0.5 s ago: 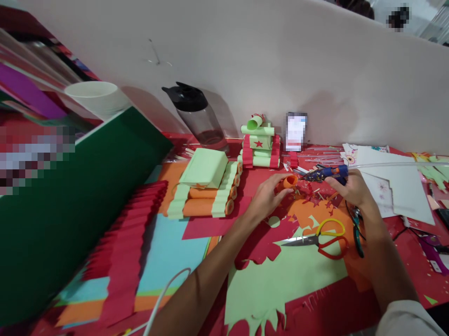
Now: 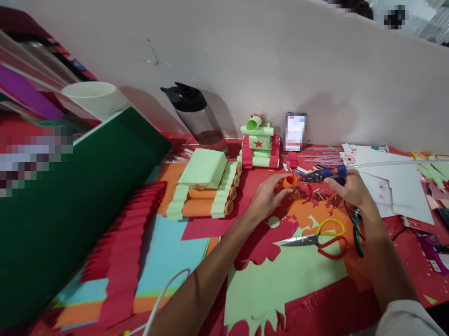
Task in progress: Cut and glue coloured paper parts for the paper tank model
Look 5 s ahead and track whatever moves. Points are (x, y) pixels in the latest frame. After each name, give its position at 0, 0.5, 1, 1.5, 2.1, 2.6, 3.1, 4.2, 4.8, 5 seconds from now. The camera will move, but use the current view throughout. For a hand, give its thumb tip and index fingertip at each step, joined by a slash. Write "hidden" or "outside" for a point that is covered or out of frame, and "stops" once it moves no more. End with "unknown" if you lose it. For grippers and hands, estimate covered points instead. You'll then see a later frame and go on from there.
orange paper tube: (289, 183) (288, 182) (287, 182) (287, 182) (286, 180) (293, 175) (302, 170) (301, 176) (302, 184) (303, 185)
blue hot glue gun: (328, 174) (345, 165) (337, 167) (328, 175) (332, 176) stops
light green paper circle: hidden hidden (267, 188) (262, 187) (264, 186) (271, 182) (266, 169) (282, 175) (295, 188) (296, 188)
left hand: (291, 189)/(291, 177) (291, 188)/(289, 177) (277, 187)/(281, 166) (262, 188)/(265, 183) (265, 188)/(266, 185) (278, 183)/(269, 183) (271, 167)/(271, 168) (281, 173)/(277, 174) (300, 189)/(286, 191) (300, 189)/(286, 191)
right hand: (323, 179)/(319, 177) (336, 181)/(341, 179) (338, 177)/(343, 182) (332, 184)/(338, 179) (281, 190)/(283, 174) (285, 183)/(290, 178) (295, 177)/(295, 170) (300, 183)/(297, 176) (296, 187)/(294, 184) (296, 189)/(293, 184)

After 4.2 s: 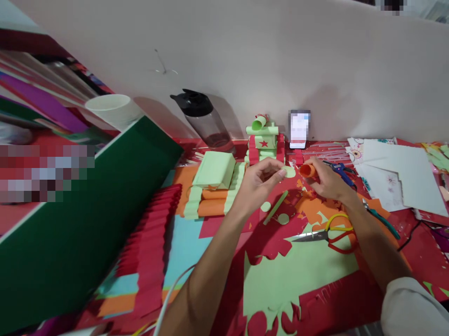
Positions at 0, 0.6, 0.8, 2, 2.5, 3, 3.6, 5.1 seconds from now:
orange paper tube: (308, 172) (309, 180) (310, 180) stops
light green paper circle: (289, 172) (304, 184) (304, 184) (304, 182) (307, 178) (307, 176) hidden (309, 176)
left hand: (289, 170)/(284, 171) (308, 184)/(295, 187) (308, 185)/(295, 187) (313, 190)/(309, 168) (301, 193)/(313, 174) (298, 199)/(314, 182) (302, 199)/(317, 176) (295, 202)/(314, 186)
right hand: (307, 179)/(304, 172) (303, 183)/(302, 180) (303, 185)/(301, 181) (295, 188)/(300, 183) (298, 187)/(294, 179) (299, 188)/(295, 180) (299, 187)/(295, 181) (300, 187)/(301, 181)

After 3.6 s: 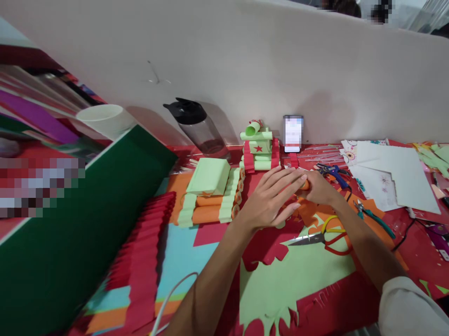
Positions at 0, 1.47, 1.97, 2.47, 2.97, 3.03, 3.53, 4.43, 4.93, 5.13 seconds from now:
orange paper tube: (305, 186) (307, 185) (301, 184) (297, 184) (288, 177) (288, 176) (292, 170) (286, 177) (280, 179) (284, 180)
light green paper circle: hidden (303, 179) (296, 179) (291, 178) hidden hidden hidden hidden hidden hidden
left hand: (296, 202)/(310, 179) (289, 205)/(307, 189) (293, 199)/(306, 174) (295, 186)/(293, 163) (280, 173)/(277, 166) (279, 171)/(277, 166) (288, 174)/(290, 166) (287, 185)/(289, 169) (281, 180)/(280, 165) (285, 185)/(282, 165)
right hand: (294, 190)/(289, 185) (295, 191)/(295, 185) (287, 194)/(287, 189) (287, 196)/(286, 190) (286, 188)/(286, 175) (287, 185)/(287, 173) (291, 175)/(292, 166) (286, 184)/(290, 170) (312, 166)/(314, 161) (332, 167)/(338, 168)

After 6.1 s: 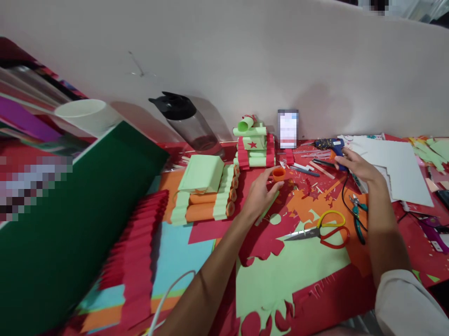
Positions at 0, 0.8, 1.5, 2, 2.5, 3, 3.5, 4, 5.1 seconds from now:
blue hot glue gun: (333, 147) (302, 162) (305, 160) (304, 161) (302, 162) (299, 164) stops
right hand: (333, 158)/(338, 161) (302, 170)/(305, 171) (304, 166)/(305, 167) (304, 167)/(307, 170) (301, 166)/(306, 171) (298, 168)/(306, 175) (298, 169)/(303, 172) (300, 166)/(306, 173) (300, 164)/(307, 170)

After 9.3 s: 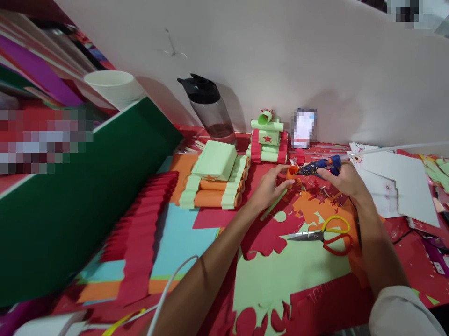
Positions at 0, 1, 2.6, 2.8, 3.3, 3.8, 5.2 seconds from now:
blue hot glue gun: (323, 165) (319, 164) (326, 167) (337, 165) (348, 159) hidden hidden
light green paper circle: (281, 217) (281, 217) (281, 217) (281, 217) (281, 217) (282, 217) (306, 158)
left hand: (293, 180)/(292, 169) (293, 180)/(292, 168) (293, 180)/(292, 169) (292, 180)/(292, 168) (276, 201)/(272, 202) (277, 216)/(279, 216) (294, 179)/(290, 158)
right hand: (316, 169)/(319, 175) (312, 167)/(318, 176) (319, 171)/(323, 177) (332, 171)/(332, 172) (343, 175)/(344, 168) unknown

